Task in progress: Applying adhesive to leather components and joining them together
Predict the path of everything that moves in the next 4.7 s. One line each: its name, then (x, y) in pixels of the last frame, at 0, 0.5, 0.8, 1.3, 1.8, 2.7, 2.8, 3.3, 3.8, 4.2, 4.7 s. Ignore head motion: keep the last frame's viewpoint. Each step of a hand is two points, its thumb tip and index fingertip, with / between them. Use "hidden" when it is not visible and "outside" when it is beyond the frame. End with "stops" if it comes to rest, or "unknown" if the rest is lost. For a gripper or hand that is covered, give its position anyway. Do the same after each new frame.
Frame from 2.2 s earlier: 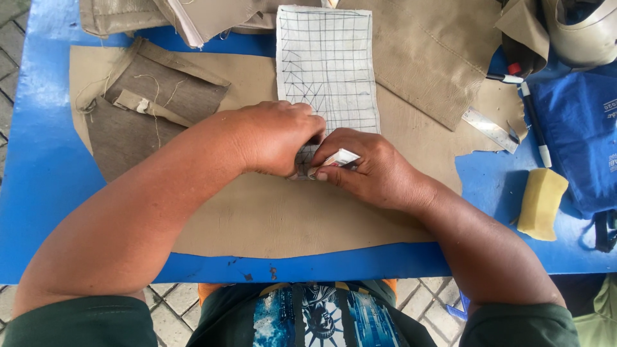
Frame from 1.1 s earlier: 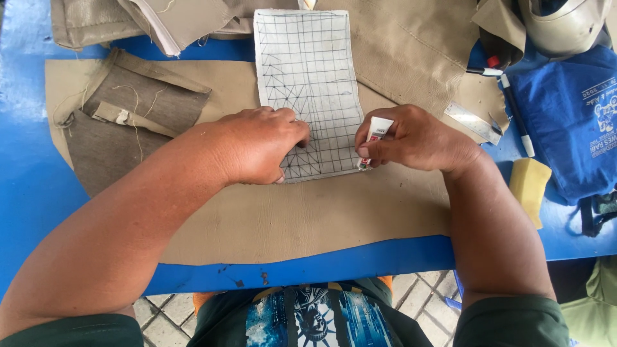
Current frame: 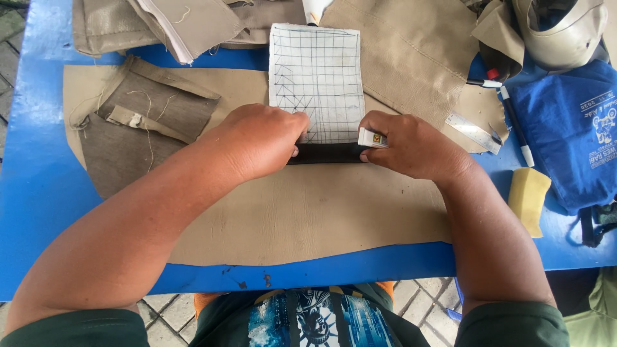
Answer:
small white glue tube: (374, 139) (380, 148) (385, 124) (324, 135) (317, 136) (370, 134) (383, 136) (392, 147) hidden hidden hidden
left hand: (290, 154)/(289, 141) (306, 178)/(311, 150) (328, 214)/(313, 163) (341, 236)/(316, 166) (343, 238)/(319, 165) (342, 231)/(337, 156) (343, 229)/(338, 155) (343, 219)/(331, 154) (332, 204)/(313, 167) (296, 149)/(294, 149) (295, 134)/(293, 127)
right hand: (361, 154)/(362, 137) (366, 171)/(358, 142) (356, 135)/(357, 126) (318, 140)/(316, 124) (313, 141)/(311, 121) (372, 141)/(362, 132) (385, 140)/(374, 134) (387, 146)/(364, 114) (361, 177)/(352, 148) (353, 137)/(362, 138) (351, 125)/(365, 102)

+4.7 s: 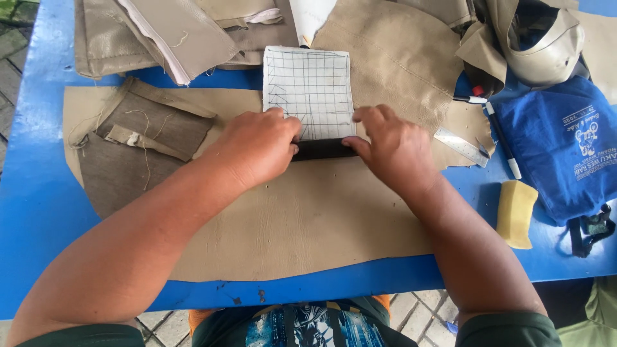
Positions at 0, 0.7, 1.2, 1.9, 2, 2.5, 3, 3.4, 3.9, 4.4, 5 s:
black leather strip with white grid-marked backing: (308, 104) (315, 115) (316, 118) (313, 105) (309, 112) (318, 119) (318, 115) (317, 108) stops
small white glue tube: hidden (383, 128) (350, 134) (300, 133) (318, 134) (377, 130) (353, 156) (353, 132) (351, 141) stops
left hand: (291, 149)/(289, 143) (310, 166)/(307, 174) (324, 211)/(309, 182) (333, 228)/(314, 176) (333, 228)/(313, 178) (327, 215)/(314, 171) (302, 178)/(307, 158) (301, 143)/(298, 128) (310, 158)/(304, 155) (310, 167)/(305, 154) (312, 161)/(305, 153)
right hand: (346, 141)/(359, 119) (376, 138)/(372, 111) (349, 150)/(351, 141) (291, 141)/(295, 123) (309, 144)/(312, 127) (368, 142)/(369, 131) (343, 166)/(341, 152) (341, 139)/(347, 129) (341, 148)/(338, 138) stops

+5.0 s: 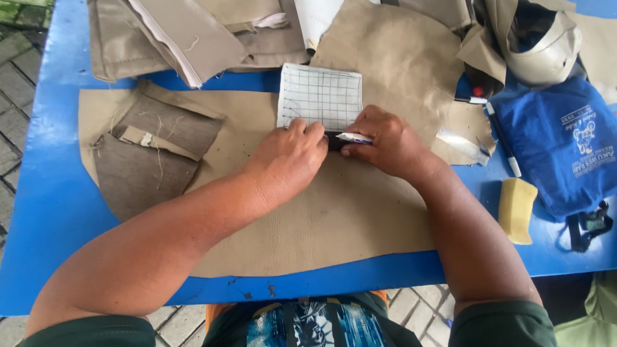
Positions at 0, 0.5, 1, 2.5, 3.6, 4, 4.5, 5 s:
black leather strip with white grid-marked backing: (320, 108) (320, 105) (323, 132) (323, 128) (324, 120) (309, 127) (320, 123) (325, 118)
small white glue tube: (356, 139) (356, 140) (367, 125) (360, 157) (382, 113) (323, 105) (350, 108) (369, 132)
left hand: (317, 160)/(310, 151) (318, 144)/(314, 148) (345, 230)/(333, 168) (327, 177)/(323, 171) (339, 194)/(329, 146) (342, 200)/(331, 145) (342, 200)/(325, 161) (324, 154)/(319, 150)
right hand: (341, 149)/(343, 135) (344, 146)/(344, 138) (357, 135)/(350, 122) (356, 164)/(354, 154) (379, 120)/(368, 115) (315, 116)/(315, 95) (343, 117)/(341, 102) (349, 150)/(348, 132)

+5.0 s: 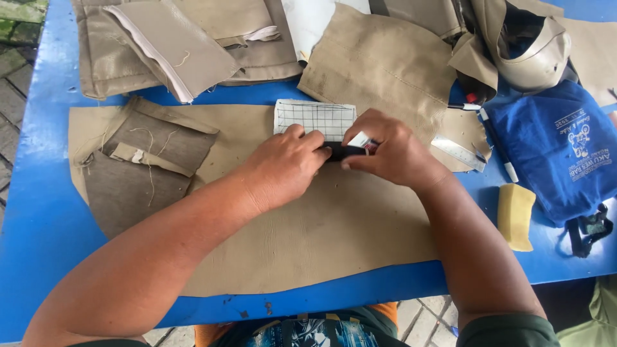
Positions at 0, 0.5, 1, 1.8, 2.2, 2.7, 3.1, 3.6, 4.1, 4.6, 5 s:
black leather strip with white grid-marked backing: (318, 129) (320, 125) (321, 123) (322, 139) (330, 136) (320, 159) (337, 152) (318, 104) (325, 125) (325, 125) (320, 123)
small white glue tube: (363, 143) (359, 122) (357, 134) (360, 135) (355, 128) (382, 115) (383, 107) (366, 126) (370, 170) (333, 171) (307, 196)
left hand: (318, 165)/(313, 161) (299, 128)/(297, 115) (303, 132)/(295, 126) (302, 139)/(300, 132) (314, 139)/(325, 134) (289, 112)/(295, 105) (328, 156)/(331, 128) (321, 174)/(321, 140) (308, 203)/(295, 190) (289, 201)/(297, 184) (274, 186)/(283, 194)
right hand: (344, 161)/(342, 143) (344, 130)/(349, 117) (348, 143)/(343, 126) (343, 149)/(345, 132) (344, 138)/(343, 124) (355, 128)/(364, 116) (361, 110)/(367, 109) (343, 134)/(349, 114) (356, 185)/(348, 167) (318, 188)/(315, 169) (294, 213)/(287, 196)

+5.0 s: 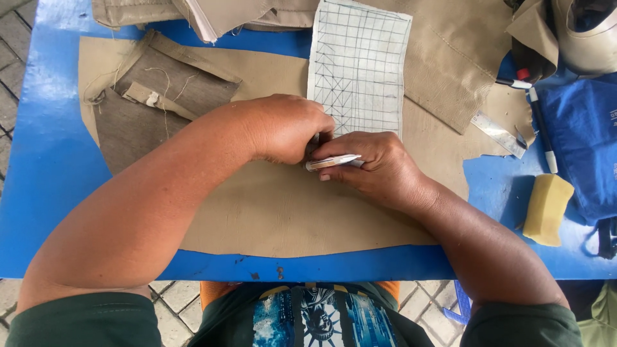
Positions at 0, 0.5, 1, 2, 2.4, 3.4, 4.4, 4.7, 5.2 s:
black leather strip with white grid-marked backing: (357, 81) (358, 88) (360, 85) (364, 87) (365, 86) (358, 101) (358, 100) (361, 101) (364, 98)
small white glue tube: (334, 162) (385, 148) (418, 129) (403, 125) (389, 145) (387, 138) (375, 127) (421, 131) (402, 156)
left hand: (296, 148)/(306, 157) (304, 156)/(320, 144) (319, 174)/(323, 140) (323, 132)/(321, 125) (322, 130)/(324, 127) (349, 231)/(350, 170) (353, 242)/(355, 168) (360, 227)/(362, 162) (328, 178)/(331, 155)
right hand: (317, 179)/(312, 159) (375, 168)/(365, 149) (414, 151)/(403, 140) (391, 146)/(395, 130) (384, 150)/(379, 142) (374, 163)/(386, 150) (356, 146)/(355, 125) (404, 150)/(396, 139) (396, 163)/(387, 159)

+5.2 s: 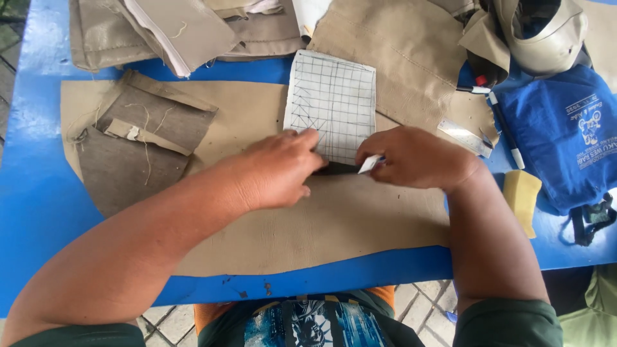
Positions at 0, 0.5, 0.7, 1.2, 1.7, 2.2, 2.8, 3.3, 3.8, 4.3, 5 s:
black leather strip with white grid-marked backing: (331, 114) (329, 107) (328, 106) (327, 114) (321, 125) (316, 122) (322, 126) (323, 125) (325, 118) (318, 121) (317, 118)
small white glue tube: (372, 164) (371, 138) (359, 147) (342, 171) (359, 156) (317, 127) (372, 136) (359, 143) (365, 158) (366, 139) (418, 96)
left hand: (305, 192)/(307, 169) (298, 144)/(294, 134) (300, 145)/(290, 126) (296, 146)/(287, 144) (327, 226)/(317, 177) (331, 233)/(320, 179) (333, 214)/(325, 167) (308, 176)/(306, 169) (302, 154)/(310, 143) (299, 150)/(295, 141) (325, 197)/(320, 158)
right hand: (367, 171)/(359, 168) (364, 148)/(365, 135) (341, 156)/(342, 142) (333, 165)/(331, 162) (349, 179)/(338, 150) (304, 142)/(316, 120) (360, 149)/(367, 129) (357, 159)/(358, 135) (350, 170)/(355, 148) (346, 147)/(362, 137) (397, 118)/(394, 103)

